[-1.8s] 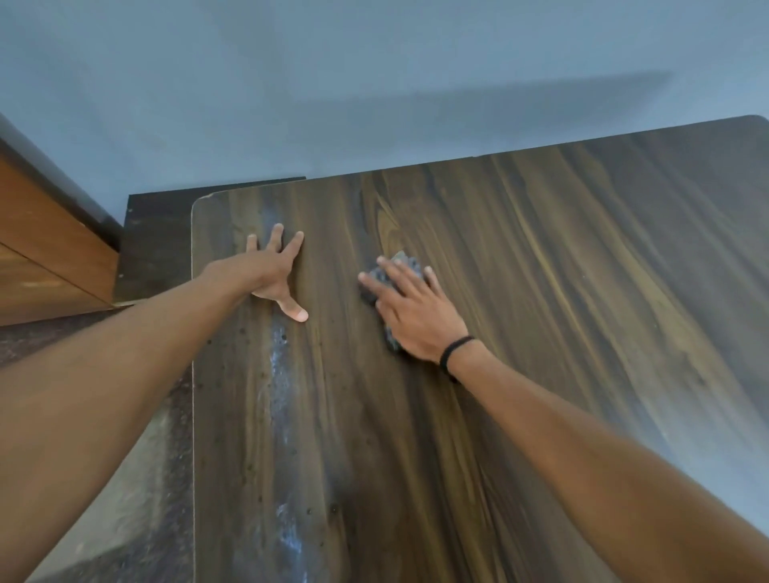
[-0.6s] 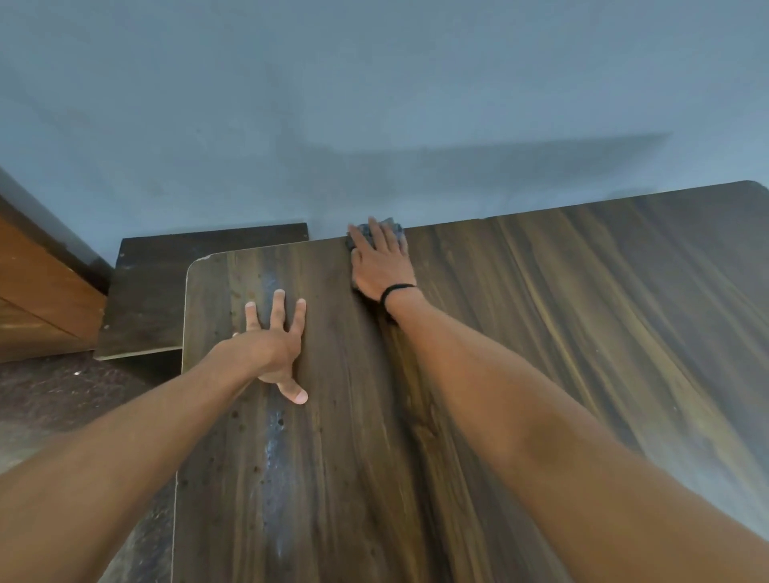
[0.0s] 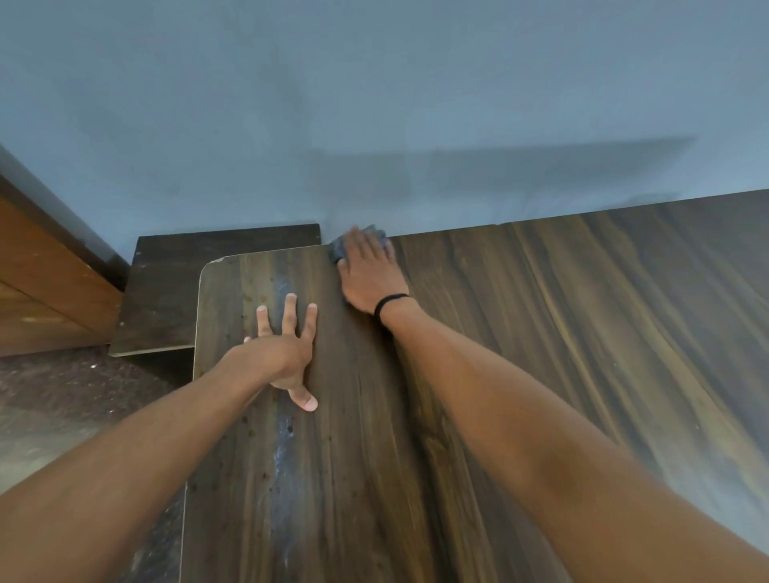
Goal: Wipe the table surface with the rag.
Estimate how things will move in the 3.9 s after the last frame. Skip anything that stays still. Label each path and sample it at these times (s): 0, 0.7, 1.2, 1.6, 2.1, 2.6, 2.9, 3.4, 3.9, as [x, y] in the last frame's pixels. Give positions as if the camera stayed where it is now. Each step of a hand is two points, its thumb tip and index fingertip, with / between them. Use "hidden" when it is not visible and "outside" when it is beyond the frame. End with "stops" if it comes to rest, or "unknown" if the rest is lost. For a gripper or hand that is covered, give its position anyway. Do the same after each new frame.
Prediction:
blue checkered rag: [359, 249] [347, 264] [335, 315] [347, 268] [337, 257] [360, 299] [342, 346] [352, 350] [362, 412]
left hand: [315, 408]/[311, 306] [281, 402]/[278, 298] [286, 399]/[278, 297] [288, 401]/[261, 299] [286, 398]/[258, 295] [285, 400]/[258, 298] [286, 398]/[258, 297] [288, 397]/[257, 296] [288, 405]/[269, 303]
right hand: [343, 258]/[347, 230] [336, 266]/[332, 239] [325, 330]/[318, 297] [333, 274]/[336, 245] [320, 263]/[321, 236] [340, 313]/[342, 280] [333, 365]/[334, 324] [336, 367]/[344, 329] [343, 433]/[354, 388]

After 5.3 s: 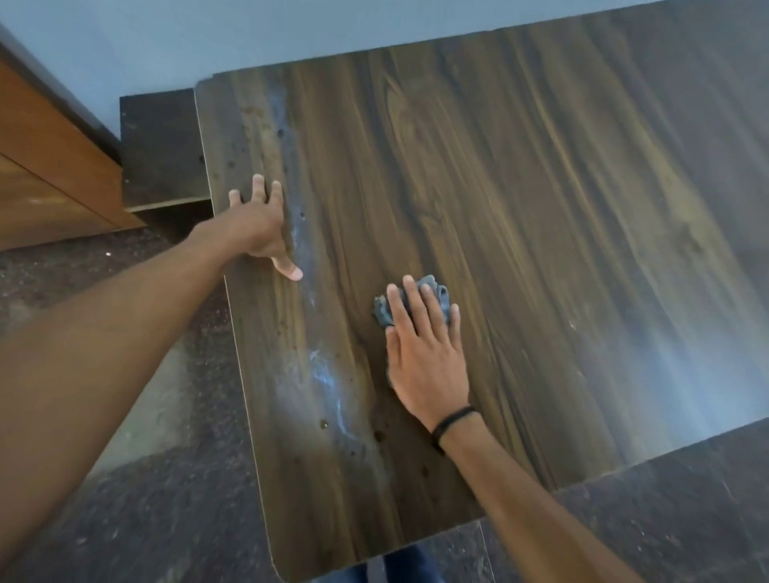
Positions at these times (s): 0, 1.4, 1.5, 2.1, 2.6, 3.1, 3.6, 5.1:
blue checkered rag: [412, 305] [460, 432] [452, 459] [424, 412] [417, 428] [356, 356] [343, 247] [277, 101]
left hand: [304, 283]/[274, 182] [305, 285]/[274, 183] [306, 285]/[275, 184] [304, 285]/[274, 184] [305, 287]/[273, 185] [279, 223]/[242, 128] [265, 219]/[236, 130] [265, 222]/[232, 132]
right hand: [398, 331]/[398, 291] [447, 461]/[444, 413] [445, 495]/[432, 446] [415, 438]/[405, 393] [407, 458]/[396, 410] [344, 379]/[335, 340] [322, 263]/[321, 229] [265, 112]/[254, 84]

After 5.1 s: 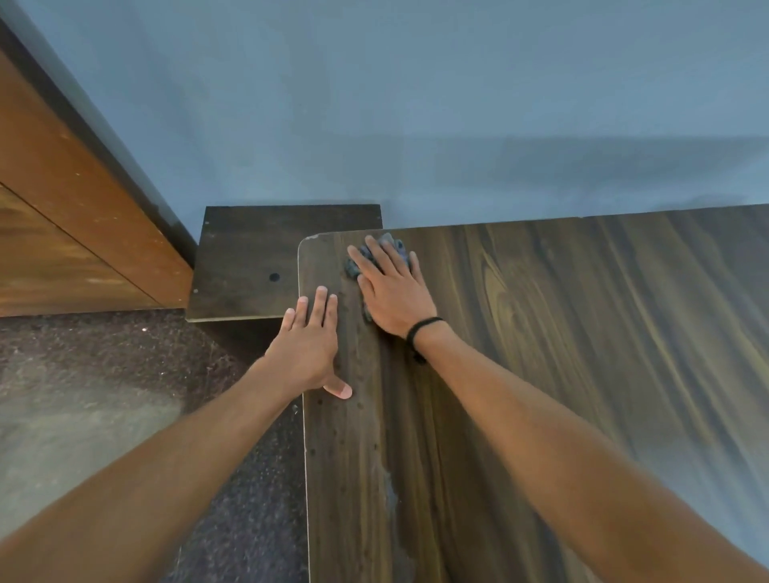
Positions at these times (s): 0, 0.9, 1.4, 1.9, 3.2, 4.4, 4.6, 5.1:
blue checkered rag: [377, 263] [362, 237] [363, 233] [366, 236] [383, 360] [392, 501] [407, 468] [420, 496]
left hand: [349, 391]/[330, 292] [347, 386]/[328, 289] [349, 386]/[328, 292] [349, 386]/[329, 292] [315, 400]/[328, 291] [333, 432]/[336, 312] stops
right hand: [364, 274]/[357, 245] [351, 243]/[344, 216] [351, 241]/[343, 214] [356, 247]/[348, 218] [384, 383]/[363, 349] [395, 535]/[358, 504] [398, 498]/[378, 454] [414, 523]/[394, 476]

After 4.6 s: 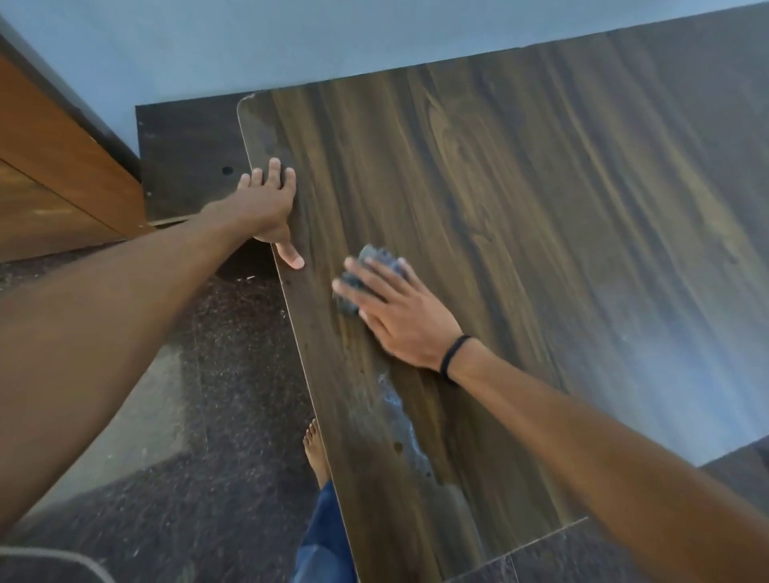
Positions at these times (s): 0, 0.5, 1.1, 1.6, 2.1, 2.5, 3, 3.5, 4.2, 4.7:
blue checkered rag: [371, 281] [385, 299] [399, 320] [407, 417] [416, 400] [415, 484] [470, 472] [427, 480] [397, 463] [384, 520]
left hand: [303, 269]/[289, 165] [304, 267]/[289, 162] [330, 322]/[300, 216] [337, 369]/[307, 261] [340, 368]/[308, 260] [344, 389]/[309, 288] [343, 397]/[310, 287] stops
right hand: [367, 306]/[344, 275] [383, 320]/[360, 288] [398, 344]/[373, 310] [411, 451]/[374, 427] [410, 430]/[383, 394] [419, 517]/[381, 490] [461, 505]/[438, 460] [425, 505]/[395, 470] [392, 497]/[364, 458] [393, 542]/[350, 530]

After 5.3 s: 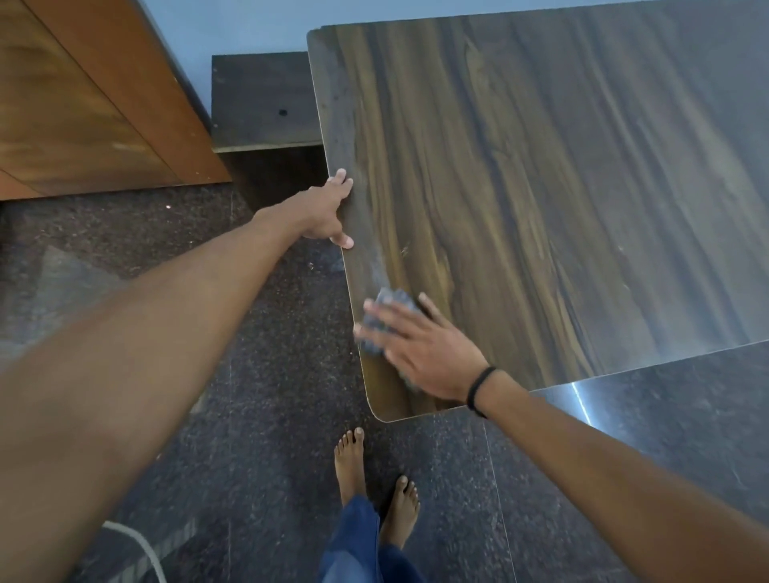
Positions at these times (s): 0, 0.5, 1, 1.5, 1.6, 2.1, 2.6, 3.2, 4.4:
blue checkered rag: [388, 323] [369, 345] [370, 260] [367, 245] [373, 215] [357, 208] [347, 189] [350, 125] [358, 103]
left hand: [349, 247]/[347, 176] [347, 253]/[345, 182] [323, 198]/[340, 194] [349, 311]/[327, 290] [359, 307]/[336, 291] [371, 328]/[342, 303] [395, 285]/[386, 262] [408, 250]/[365, 179] [399, 126]/[366, 76]
right hand: [391, 343]/[361, 317] [372, 368]/[340, 348] [365, 279]/[346, 248] [369, 265]/[346, 237] [366, 233]/[352, 203] [349, 233]/[335, 200] [351, 211]/[325, 187] [349, 140]/[330, 117] [414, 111]/[416, 90]

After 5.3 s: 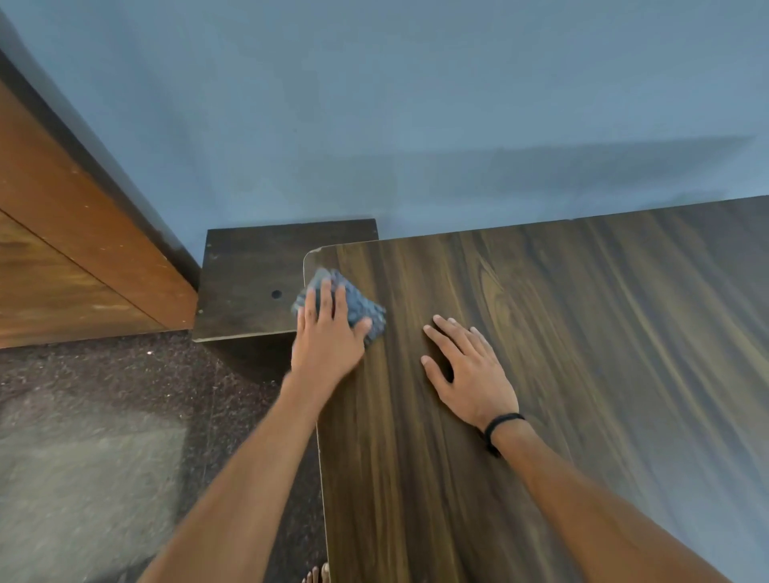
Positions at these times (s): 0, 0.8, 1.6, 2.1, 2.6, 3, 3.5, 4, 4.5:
blue checkered rag: [340, 307] [343, 307] [356, 295] [368, 268] [334, 271] [349, 258] [413, 317] [434, 495] [449, 507]
left hand: [365, 316]/[337, 279] [367, 319]/[347, 278] [378, 316]/[370, 271] [388, 289]/[381, 248] [361, 285]/[344, 248] [376, 269]/[361, 237] [438, 335]/[420, 297] [455, 507]/[429, 451] [425, 500]/[375, 470]
right hand: [428, 356]/[429, 326] [427, 356]/[426, 324] [421, 382]/[421, 320] [424, 383]/[424, 321] [419, 382]/[420, 321] [420, 382]/[420, 322] [484, 401]/[472, 353] [479, 469]/[481, 438] [457, 500]/[461, 473]

